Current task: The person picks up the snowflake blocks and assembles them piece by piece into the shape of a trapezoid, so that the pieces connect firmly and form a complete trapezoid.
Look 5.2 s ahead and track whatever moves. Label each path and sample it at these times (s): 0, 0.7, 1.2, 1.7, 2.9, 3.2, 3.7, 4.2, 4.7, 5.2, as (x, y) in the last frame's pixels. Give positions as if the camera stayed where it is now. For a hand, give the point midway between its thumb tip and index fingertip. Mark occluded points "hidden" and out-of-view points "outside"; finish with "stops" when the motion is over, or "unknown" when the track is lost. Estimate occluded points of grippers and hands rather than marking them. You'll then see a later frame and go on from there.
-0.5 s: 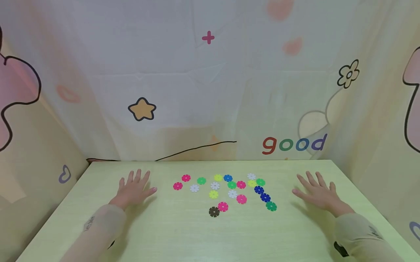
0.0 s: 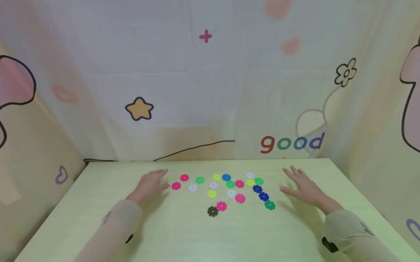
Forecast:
white snowflake block: (193, 188) (193, 188) (193, 188) (193, 188) (194, 189) (195, 190) (200, 190) (211, 195) (218, 201) (219, 204)
dark blue snowflake block: (264, 196) (264, 196) (264, 196) (263, 196) (264, 196) (265, 193) (254, 194) (237, 199) (229, 203) (227, 206)
left hand: (173, 174) (187, 180) (195, 183) (197, 186) (197, 186) (197, 185) (203, 185) (213, 191) (219, 196) (220, 198)
right hand: (280, 175) (264, 182) (260, 188) (261, 190) (262, 190) (263, 187) (252, 186) (236, 191) (229, 194) (227, 196)

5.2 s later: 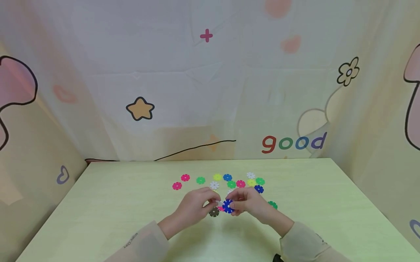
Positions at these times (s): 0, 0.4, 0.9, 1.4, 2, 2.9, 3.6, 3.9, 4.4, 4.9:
white snowflake block: (220, 204) (219, 207) (217, 210) (217, 210) (212, 210) (200, 205) (200, 205) (203, 204) (206, 203) (207, 204)
dark blue snowflake block: (228, 206) (227, 210) (225, 212) (224, 213) (220, 210) (208, 207) (209, 207) (211, 205) (214, 204) (215, 205)
dark green snowflake block: (273, 205) (273, 205) (273, 205) (273, 205) (273, 205) (271, 206) (269, 205) (253, 200) (232, 203) (227, 205)
left hand: (221, 199) (221, 201) (220, 204) (220, 205) (224, 207) (212, 203) (212, 202) (215, 202) (218, 201) (220, 203)
right hand: (228, 197) (227, 200) (225, 203) (224, 203) (227, 195) (267, 199) (268, 197) (253, 194) (233, 197) (227, 200)

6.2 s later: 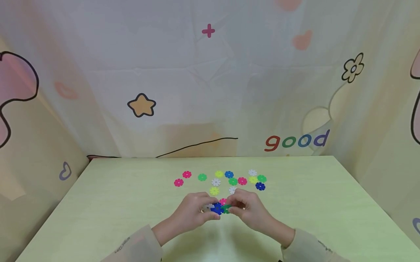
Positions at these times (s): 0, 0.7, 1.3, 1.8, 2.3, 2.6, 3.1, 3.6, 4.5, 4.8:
white snowflake block: (209, 207) (200, 201) (193, 196) (194, 196) (193, 196) (194, 197) (196, 198) hidden hidden hidden
dark blue snowflake block: (217, 208) (215, 206) (200, 195) (201, 196) (200, 196) (200, 196) (203, 198) (207, 200) (210, 204) (210, 204)
dark green snowflake block: (226, 208) (223, 205) (209, 194) (210, 195) (209, 196) (210, 196) (212, 197) (216, 200) (218, 203) (217, 203)
left hand: (222, 205) (224, 202) (211, 191) (210, 191) (209, 192) (210, 192) (212, 194) (215, 196) (219, 199) (218, 200)
right hand: (227, 202) (224, 199) (225, 195) (223, 198) (226, 197) (230, 196) (229, 191) stops

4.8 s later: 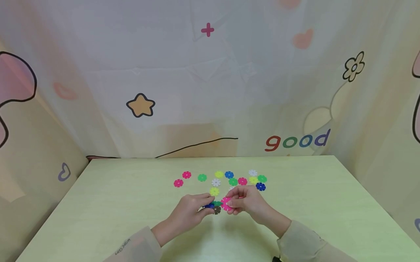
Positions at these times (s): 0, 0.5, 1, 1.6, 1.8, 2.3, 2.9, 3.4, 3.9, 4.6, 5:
dark blue snowflake block: (209, 205) (211, 207) (209, 207) (200, 202) (198, 199) (199, 200) (199, 201) (200, 202) (201, 204) (203, 207) (203, 208)
dark green snowflake block: (217, 204) (217, 204) (218, 204) (208, 199) (205, 196) (207, 198) (207, 199) (208, 200) (209, 202) (212, 205) (212, 206)
pink snowflake block: (227, 204) (227, 204) (227, 204) (217, 197) (215, 196) (216, 198) (216, 200) (217, 201) (219, 203) (221, 205) (222, 207)
dark blue snowflake block: (261, 186) (261, 186) (261, 186) (261, 186) (261, 186) (260, 186) (260, 195) (264, 202) (253, 199) (234, 204) (231, 206)
right hand: (227, 194) (227, 196) (227, 193) (238, 185) (248, 181) (258, 182) (257, 190) (261, 196) (251, 193) (235, 197) (232, 201)

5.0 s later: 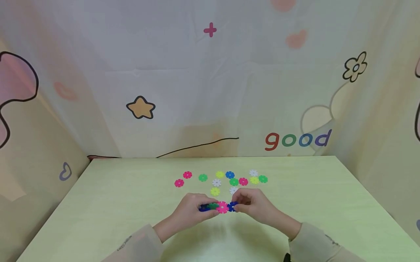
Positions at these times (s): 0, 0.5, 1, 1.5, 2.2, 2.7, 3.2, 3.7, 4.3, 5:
dark blue snowflake block: (204, 208) (204, 211) (204, 211) (202, 208) (203, 211) (203, 211) (203, 210) (204, 209) (205, 223) (203, 226)
dark green snowflake block: (213, 206) (214, 209) (214, 208) (212, 206) (212, 209) (213, 209) (212, 208) (213, 207) (214, 219) (211, 222)
dark blue snowflake block: (232, 207) (232, 207) (232, 208) (233, 206) (231, 208) (231, 209) (232, 208) (232, 207) (229, 206) (223, 204)

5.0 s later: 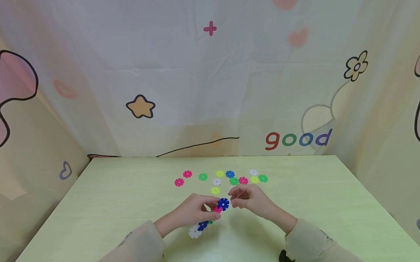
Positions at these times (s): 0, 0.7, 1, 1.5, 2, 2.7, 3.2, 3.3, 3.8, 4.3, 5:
dark blue snowflake block: (203, 226) (196, 220) (196, 220) (196, 221) (195, 221) (200, 221) (200, 221) (200, 221) (201, 223) (201, 225) (201, 231)
dark green snowflake block: (211, 221) (204, 215) (203, 215) (203, 216) (202, 216) (206, 215) (206, 215) (206, 215) (209, 217) (209, 219) (207, 223)
pink snowflake block: (217, 210) (209, 205) (208, 204) (209, 206) (208, 206) (212, 203) (214, 204) (214, 204) (216, 205) (217, 207) hidden
dark blue snowflake block: (223, 204) (213, 198) (213, 197) (213, 198) (212, 199) (214, 196) (216, 198) (217, 197) (219, 199) (220, 202) (216, 205)
light green snowflake block: (263, 178) (263, 178) (263, 179) (263, 191) (265, 191) (247, 192) (232, 196) (230, 197) (230, 199) (230, 201) (225, 202)
left hand: (224, 204) (217, 194) (216, 194) (216, 195) (215, 196) (217, 192) (218, 192) (218, 192) (220, 194) (222, 196) (222, 198)
right hand: (230, 194) (260, 179) (260, 182) (261, 185) (261, 188) (247, 186) (233, 191) (232, 192) (230, 195) (230, 198) (226, 198)

